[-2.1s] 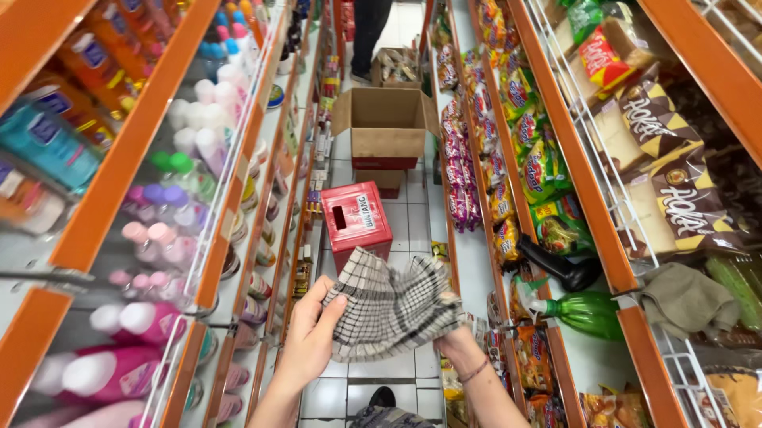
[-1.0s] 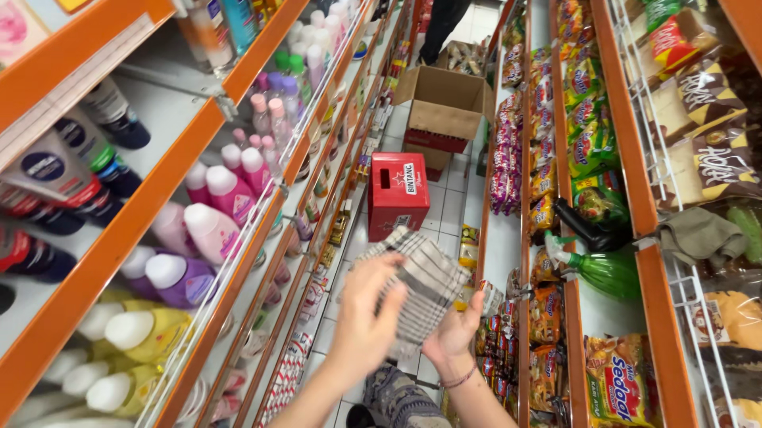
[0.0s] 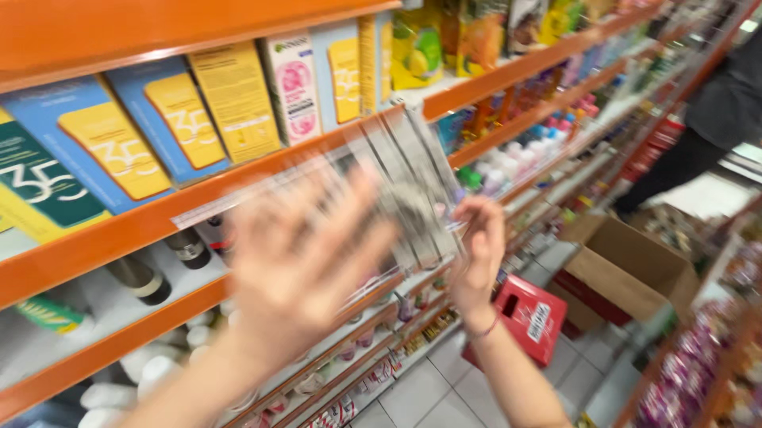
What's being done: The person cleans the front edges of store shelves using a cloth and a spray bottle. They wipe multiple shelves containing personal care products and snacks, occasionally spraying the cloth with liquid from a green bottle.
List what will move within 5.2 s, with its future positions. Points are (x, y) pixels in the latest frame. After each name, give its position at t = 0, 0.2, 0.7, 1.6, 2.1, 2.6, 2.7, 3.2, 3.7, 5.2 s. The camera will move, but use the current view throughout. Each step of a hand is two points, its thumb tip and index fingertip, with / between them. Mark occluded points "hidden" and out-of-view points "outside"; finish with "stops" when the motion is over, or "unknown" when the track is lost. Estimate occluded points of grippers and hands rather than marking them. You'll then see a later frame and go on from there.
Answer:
checkered cloth: (387, 196) (181, 21) (340, 5) (176, 54) (177, 42) outside outside hidden hidden hidden
left hand: (364, 242)/(375, 229) (235, 72)/(251, 25) (377, 43)/(386, 12) (171, 105)/(198, 31) (218, 87)/(208, 18) outside outside unknown
right hand: (480, 233)/(468, 202) (509, 119)/(505, 97) (482, 67)/(478, 57) (401, 76)/(403, 64) (286, 85)/(286, 67) (74, 109)/(62, 94) (27, 123)/outside outside unknown

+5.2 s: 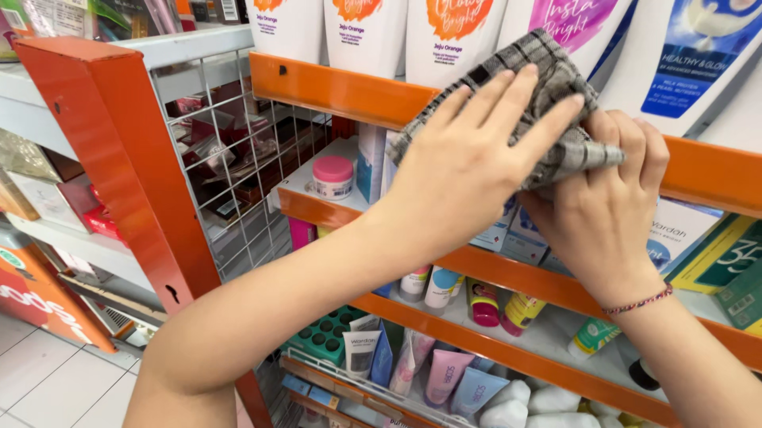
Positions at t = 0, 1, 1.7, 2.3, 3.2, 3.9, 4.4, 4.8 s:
checkered cloth: (518, 113) (460, 115) (445, 105) (518, 115) outside outside outside outside
left hand: (510, 145)/(576, 89) (418, 122)/(476, 78) (411, 107)/(455, 67) (482, 130)/(534, 81) outside outside unknown
right hand: (519, 175)/(563, 110) (556, 165)/(571, 136) (570, 163)/(597, 130) (600, 180)/(618, 130) outside unknown

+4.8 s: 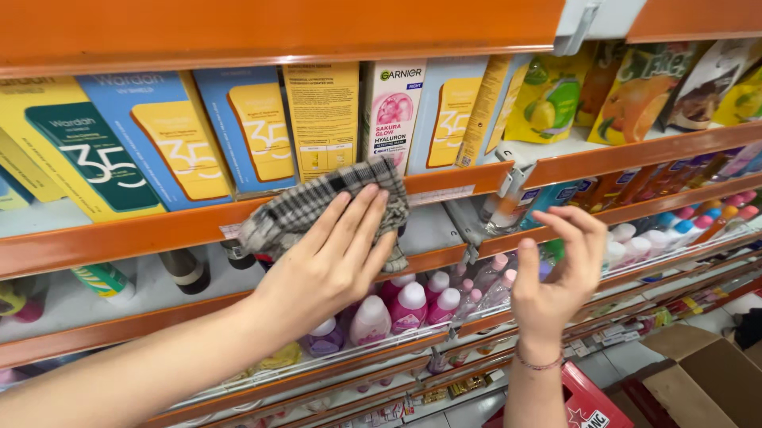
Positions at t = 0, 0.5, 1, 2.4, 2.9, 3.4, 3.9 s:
checkered cloth: (327, 216) (456, 192) (337, 232) outside hidden outside outside
left hand: (371, 258)/(391, 221) (479, 241)/(489, 208) (376, 277)/(387, 243) outside unknown
right hand: (525, 235)/(535, 218) (504, 236)/(507, 221) (423, 239)/(434, 217) outside outside outside outside

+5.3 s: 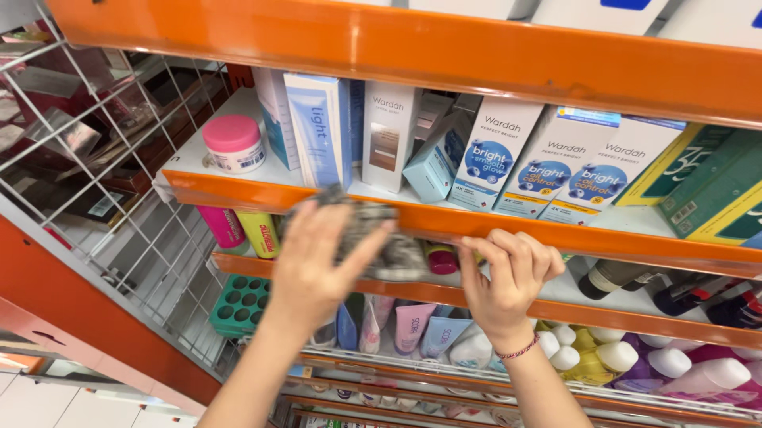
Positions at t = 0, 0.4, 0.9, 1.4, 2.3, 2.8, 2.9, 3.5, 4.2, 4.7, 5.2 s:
checkered cloth: (355, 235) (395, 229) (585, 270) (751, 251) outside outside outside (712, 308) (527, 299) (419, 299) (321, 292)
left hand: (353, 248)/(387, 218) (394, 260)/(423, 211) (591, 285)/(639, 255) outside outside outside outside (737, 336)/outside (527, 321)/(561, 286) (412, 328)/(439, 283) (308, 328)/(328, 272)
right hand: (459, 242)/(470, 243) (487, 244)/(483, 229) (681, 320)/(691, 305) outside outside outside outside outside (660, 324)/(661, 315) (524, 312)/(522, 299) (431, 303)/(428, 282)

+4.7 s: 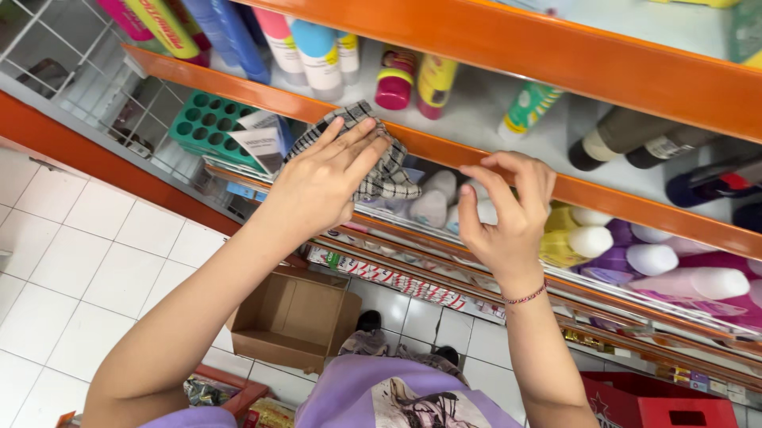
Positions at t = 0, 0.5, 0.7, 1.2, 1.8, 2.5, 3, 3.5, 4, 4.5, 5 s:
checkered cloth: (355, 155) (245, 127) (207, 116) (143, 101) (209, 132) (185, 125) (241, 149) (435, 232) (650, 299) outside outside
left hand: (343, 184)/(380, 140) (232, 164)/(252, 104) (193, 156)/(207, 93) (145, 147)/(121, 67) (198, 157)/(220, 106) (172, 150)/(188, 98) (240, 171)/(259, 120) (428, 254)/(473, 221) (631, 312)/(718, 293) outside outside
right hand: (469, 189)/(467, 174) (365, 161)/(361, 133) (344, 157)/(342, 127) (356, 157)/(347, 141) (361, 182)/(337, 160) (356, 179)/(337, 163) (355, 176)/(336, 163) (508, 294)/(521, 265) (678, 367)/(706, 378) outside outside

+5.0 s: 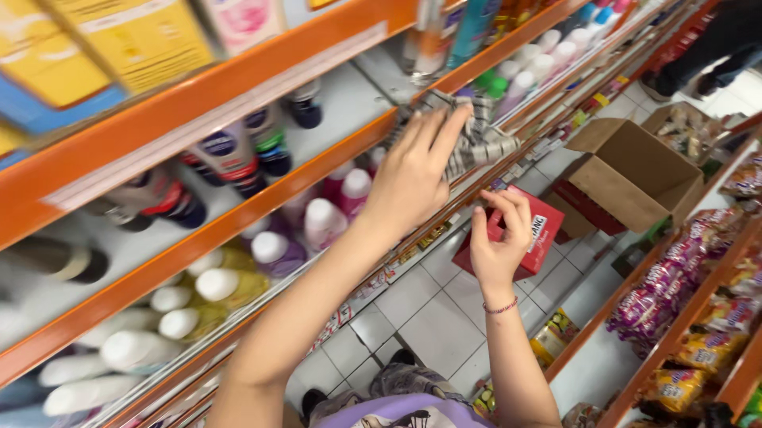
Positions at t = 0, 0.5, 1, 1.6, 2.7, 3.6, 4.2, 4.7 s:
checkered cloth: (452, 133) (553, 247) (663, 301) outside outside outside outside outside
left hand: (441, 168)/(462, 107) (567, 255)/(550, 191) (688, 291)/(699, 228) outside outside outside outside (688, 423)/(676, 412)
right hand: (478, 209)/(485, 195) (576, 253)/(543, 224) (657, 312)/(663, 295) outside outside outside outside outside

